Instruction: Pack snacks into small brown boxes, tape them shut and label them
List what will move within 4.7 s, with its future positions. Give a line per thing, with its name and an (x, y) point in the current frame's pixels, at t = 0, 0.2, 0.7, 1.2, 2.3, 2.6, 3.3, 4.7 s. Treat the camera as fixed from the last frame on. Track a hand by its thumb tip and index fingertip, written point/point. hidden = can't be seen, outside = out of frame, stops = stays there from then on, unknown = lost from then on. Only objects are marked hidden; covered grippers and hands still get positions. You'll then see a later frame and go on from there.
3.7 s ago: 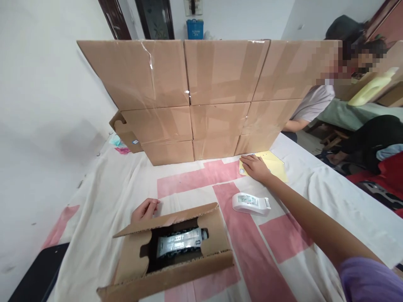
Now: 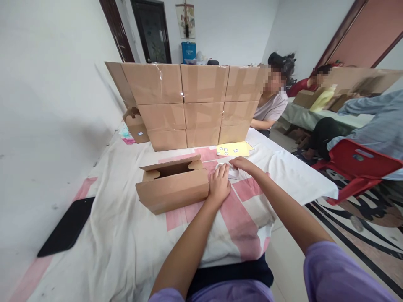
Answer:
small brown cardboard box: (173, 185) (173, 185) (173, 185) (173, 185) (152, 208) (166, 202) (190, 204) (189, 204)
strip of clear tape: hidden hidden hidden hidden (187, 197) (181, 186) (188, 186) (193, 190)
left hand: (227, 180)/(229, 165) (226, 180)/(226, 163) (226, 180)/(225, 164) (226, 180)/(226, 164) (133, 249)/(104, 232) (161, 232)/(152, 212) (180, 221)/(182, 203) (182, 210)/(185, 196)
right hand: (229, 161)/(234, 168) (228, 160)/(236, 165) (242, 164)/(248, 168) (242, 172)/(253, 173) (199, 196)/(202, 200) (184, 188)/(194, 193) (189, 184)/(196, 190) (197, 190)/(200, 189)

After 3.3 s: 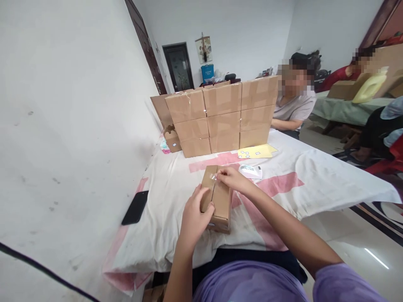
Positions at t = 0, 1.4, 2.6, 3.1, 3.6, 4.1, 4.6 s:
small brown cardboard box: (216, 198) (215, 198) (217, 199) (217, 199) (216, 199) (216, 198) (207, 212)
strip of clear tape: (214, 177) (217, 179) hidden (213, 189) (214, 189) (217, 188) (212, 197)
left hand: (210, 203)/(210, 190) (210, 193)/(212, 186) (212, 201)/(216, 190) (212, 201)/(216, 193) (212, 201)/(216, 193) (210, 200)/(216, 195) (199, 201)/(205, 192)

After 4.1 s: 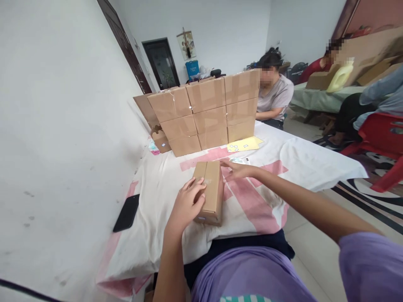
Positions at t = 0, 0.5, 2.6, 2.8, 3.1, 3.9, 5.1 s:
small brown cardboard box: (208, 192) (207, 200) hidden hidden hidden hidden hidden
small brown cardboard box: (160, 140) (160, 140) (161, 135) (156, 140) (156, 153) (197, 183) (197, 185)
pink and teal packet: (153, 148) (153, 148) (155, 144) (158, 146) (163, 150) (193, 171) hidden
strip of clear tape: (207, 182) (203, 192) hidden hidden hidden hidden hidden
left hand: (202, 194)/(207, 189) (191, 197)/(196, 188) (154, 148)/(154, 144) unknown
right hand: (225, 181)/(218, 164) (230, 195)/(216, 169) (155, 140)/(155, 135) (151, 145)/(149, 143) (151, 155)/(152, 153) (212, 173)/(219, 170) (242, 156)/(242, 159)

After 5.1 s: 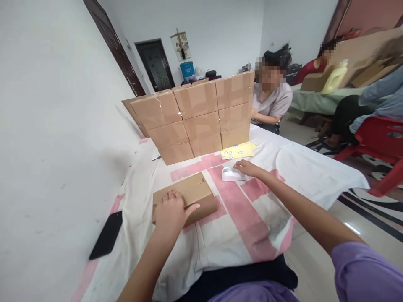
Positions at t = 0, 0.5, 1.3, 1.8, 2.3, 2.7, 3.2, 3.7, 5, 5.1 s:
strip of clear tape: hidden hidden (240, 178) (184, 190) (176, 197) (170, 196) (172, 197) (179, 192) stops
left hand: (194, 203)/(181, 196) (242, 182)/(233, 166) (230, 198)/(234, 188) (174, 193)/(171, 183) (178, 200)/(175, 193) (185, 210)/(171, 196) (182, 212)/(176, 200) (181, 212)/(181, 203) (256, 222)/(255, 218) (255, 220)/(255, 217)
right hand: (236, 166)/(236, 169) (234, 171)/(239, 170) (239, 173)/(244, 176) (188, 192)/(191, 189) (183, 194)/(177, 192) (177, 197)/(171, 191) (176, 201)/(173, 197) (195, 168)/(195, 162) (231, 156)/(230, 154) (231, 156)/(231, 154)

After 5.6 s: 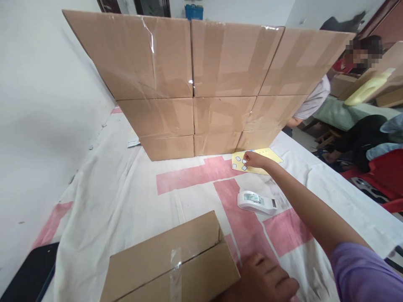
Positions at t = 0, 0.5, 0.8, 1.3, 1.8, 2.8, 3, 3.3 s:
small brown cardboard box: (171, 264) (171, 264) (171, 264) (171, 264) (171, 264) (176, 258) (171, 247) (169, 250)
yellow sticker sheet: (254, 162) (254, 164) (253, 165) (248, 167) (248, 168) (255, 170) stops
small blue-edged white label: (244, 161) (244, 162) (245, 162) (238, 162) (240, 164) (252, 222) (252, 243) (244, 276)
left hand: (289, 288)/(287, 286) (290, 288)/(284, 287) (287, 285)/(282, 287) (286, 287)/(283, 285) (286, 287)/(282, 285) (213, 282)/(215, 258) (173, 251)/(168, 235) (178, 263)/(177, 246)
right hand: (247, 166)/(245, 161) (246, 167)/(243, 162) (244, 168)/(246, 162) (241, 167)/(237, 161) (244, 169)/(243, 166) (255, 224)/(253, 224) (255, 245)/(247, 234) (250, 276)/(246, 286)

